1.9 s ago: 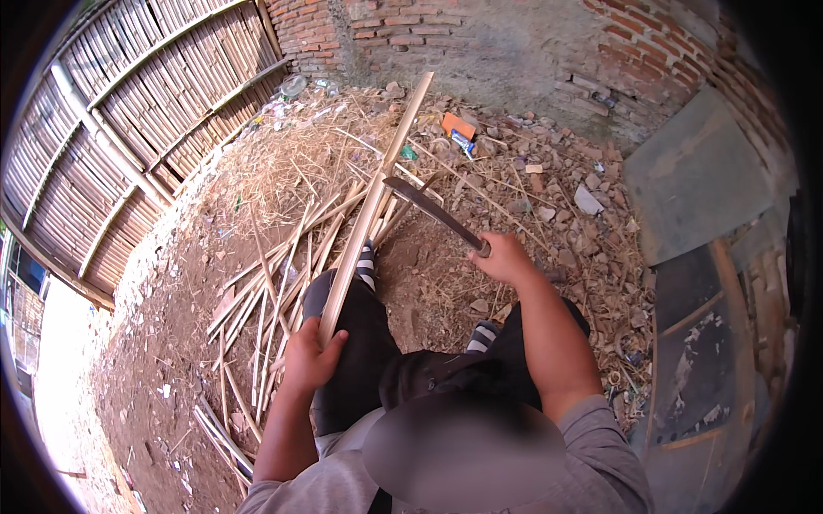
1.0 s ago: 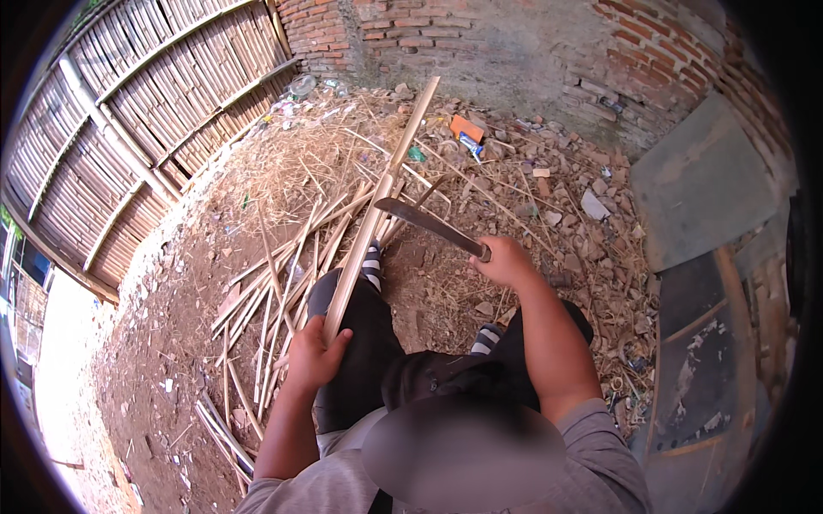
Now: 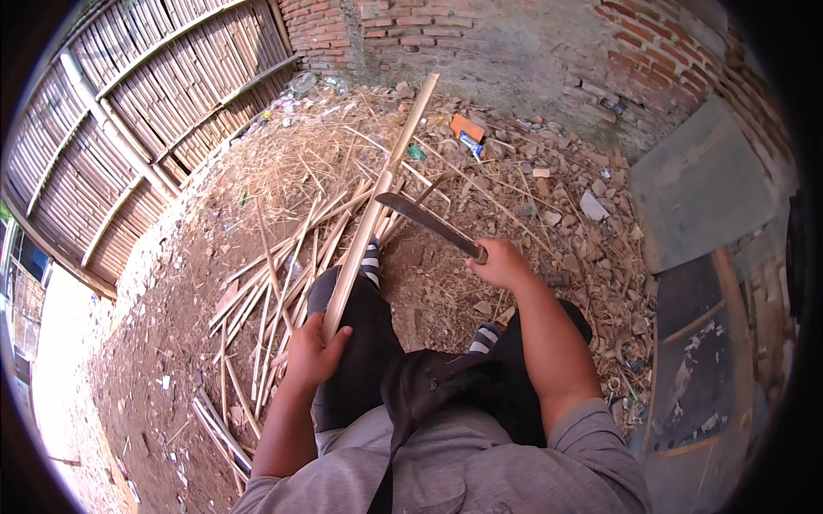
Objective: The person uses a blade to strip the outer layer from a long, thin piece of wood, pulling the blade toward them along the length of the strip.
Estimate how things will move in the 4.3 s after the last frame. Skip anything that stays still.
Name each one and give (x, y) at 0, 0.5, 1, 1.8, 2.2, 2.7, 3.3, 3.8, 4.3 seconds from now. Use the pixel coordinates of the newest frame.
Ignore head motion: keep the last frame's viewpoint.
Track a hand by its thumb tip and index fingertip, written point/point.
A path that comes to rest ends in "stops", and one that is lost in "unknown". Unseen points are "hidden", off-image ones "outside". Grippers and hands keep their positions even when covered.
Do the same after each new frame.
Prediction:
machete: (432, 222) (432, 222) (429, 223) (427, 224) (425, 225) (423, 226) (414, 242) (446, 209) (450, 188)
long bamboo strip: (374, 208) (375, 208) (372, 209) (369, 212) (368, 213) (366, 213) (342, 225) (390, 209) (393, 211)
right hand: (470, 263)/(477, 255) (469, 264)/(477, 256) (466, 266)/(473, 257) (462, 268)/(469, 257) (460, 270)/(466, 256) (456, 273)/(462, 259) (457, 280)/(460, 267) (468, 262)/(476, 254) (478, 239)/(489, 234)

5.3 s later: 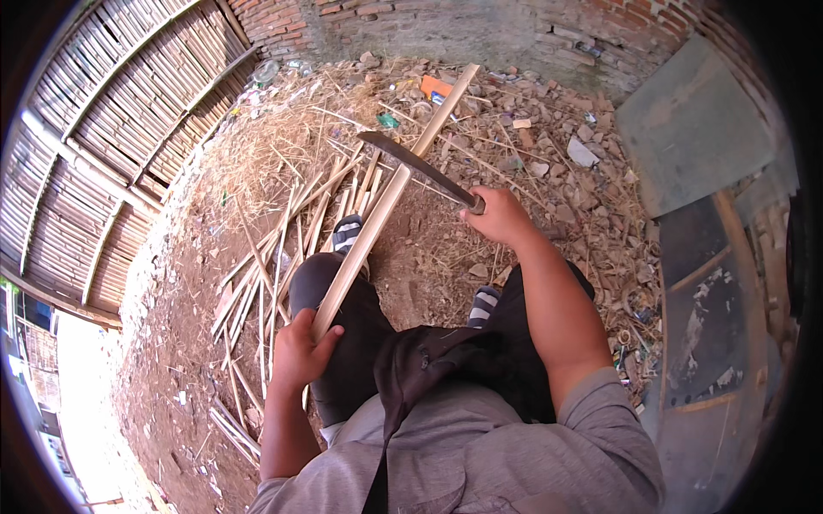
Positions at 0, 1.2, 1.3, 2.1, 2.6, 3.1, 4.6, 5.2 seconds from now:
machete: (422, 167) (397, 196) (396, 186) (413, 202) (406, 226) (355, 232) (392, 238) (387, 255)
long bamboo strip: (391, 194) (393, 186) (394, 162) (459, 180) (457, 176) (413, 184) (430, 195) (434, 196)
left hand: (338, 331)/(316, 328) (336, 324)/(323, 327) (328, 321)/(320, 328) (400, 277)/(396, 286) (395, 274)/(396, 283) (378, 289)/(365, 279) (394, 301)/(393, 293) (406, 304)/(394, 297)
right hand: (463, 217)/(469, 205) (463, 230)/(463, 217) (465, 224)/(464, 209) (479, 229)/(483, 216) (466, 245)/(470, 234) (423, 240)/(433, 224) (457, 253)/(462, 242) (454, 257)/(456, 245)

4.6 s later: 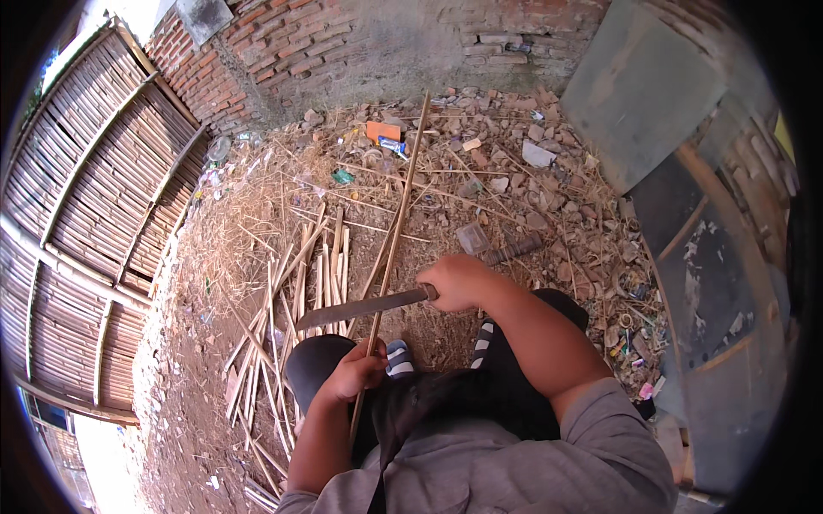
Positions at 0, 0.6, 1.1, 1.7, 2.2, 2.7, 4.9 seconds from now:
machete: (366, 306) (366, 322) (370, 297) (376, 282) (385, 264) (389, 217) (393, 196)
long bamboo strip: (392, 254) (396, 255) (398, 256) (401, 256) (403, 255) (422, 255) (422, 275)
left hand: (385, 363)/(382, 355) (396, 363)/(383, 360) (399, 367)/(386, 359) (401, 369)/(386, 359) (402, 368)/(390, 359) (411, 369)/(398, 360) unknown
right hand: (432, 303)/(434, 291) (431, 307)/(430, 295) (435, 293)/(438, 281) (437, 291)/(444, 277) (442, 282)/(448, 270) (429, 271)/(434, 259) (425, 256)/(427, 253)

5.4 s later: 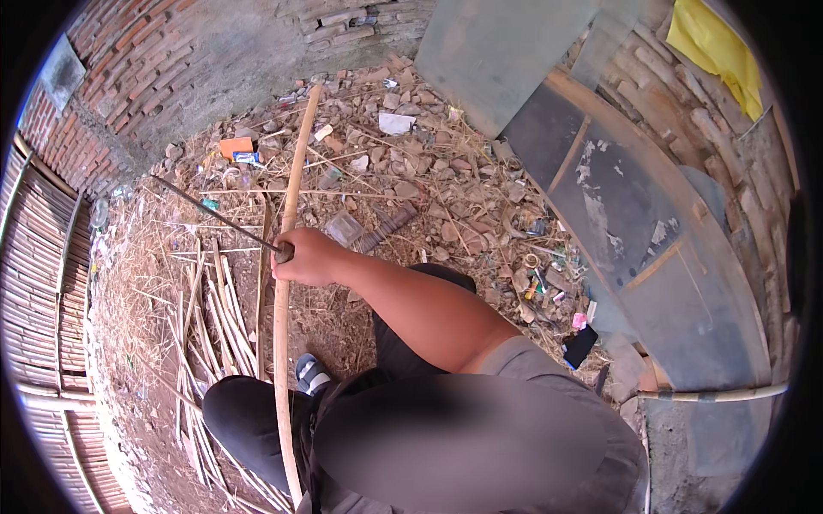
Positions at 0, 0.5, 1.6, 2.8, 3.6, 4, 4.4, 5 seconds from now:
machete: (224, 220) (222, 219) (245, 265) (246, 269) (251, 326) (248, 302) (246, 246) (252, 239)
long bamboo strip: (282, 293) (276, 294) (262, 280) (266, 285) (278, 289) (275, 283) (270, 276) (272, 275)
right hand: (277, 273)/(281, 266) (276, 271)/(280, 265) (306, 280)/(314, 263) (310, 280)/(309, 267) (313, 314)/(312, 296) (310, 299)/(311, 284) (306, 276)/(313, 257) (305, 271)/(312, 252)

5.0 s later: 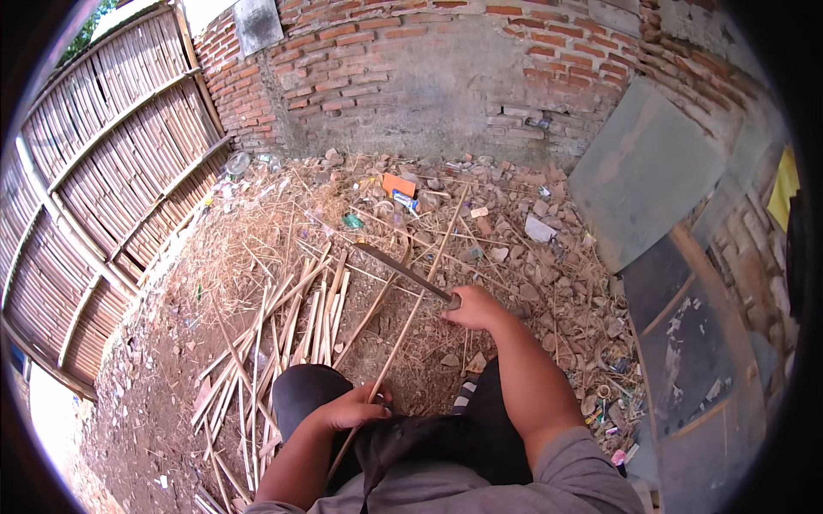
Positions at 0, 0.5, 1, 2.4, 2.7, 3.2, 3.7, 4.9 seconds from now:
machete: (408, 272) (381, 308) (373, 333) (393, 299) stops
right hand: (440, 320)/(449, 308) (429, 339)/(436, 326) (428, 353)/(432, 339) (437, 333)/(442, 317) stops

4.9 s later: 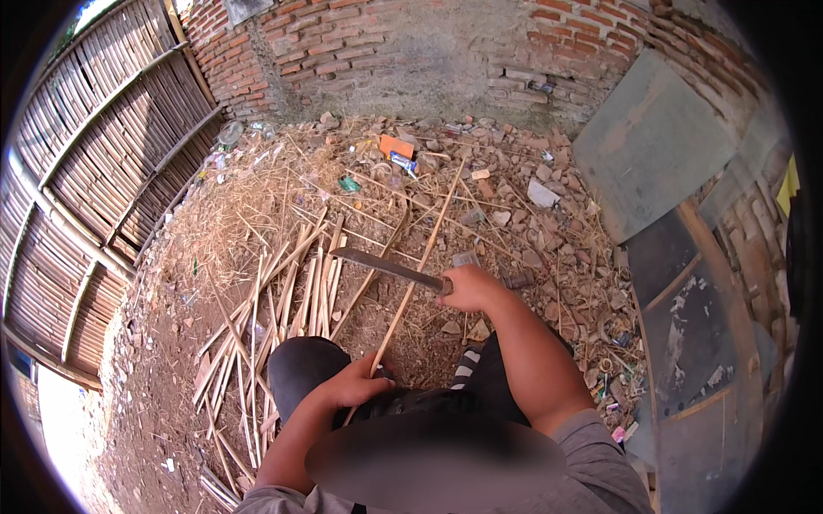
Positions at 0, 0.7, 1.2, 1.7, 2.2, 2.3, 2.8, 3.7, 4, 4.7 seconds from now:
machete: (392, 269) (391, 266) (384, 277) (391, 266) (410, 244) (400, 257) (407, 247) (399, 256) (384, 277) (389, 273)
right hand: (438, 304)/(446, 288) (439, 303)/(444, 285) (436, 306)/(445, 293) (441, 299)/(451, 285) (448, 288)/(456, 273) (444, 297)/(451, 281) (451, 291)/(456, 278) (444, 296)/(452, 283) (438, 307)/(445, 294) (440, 306)/(445, 288)

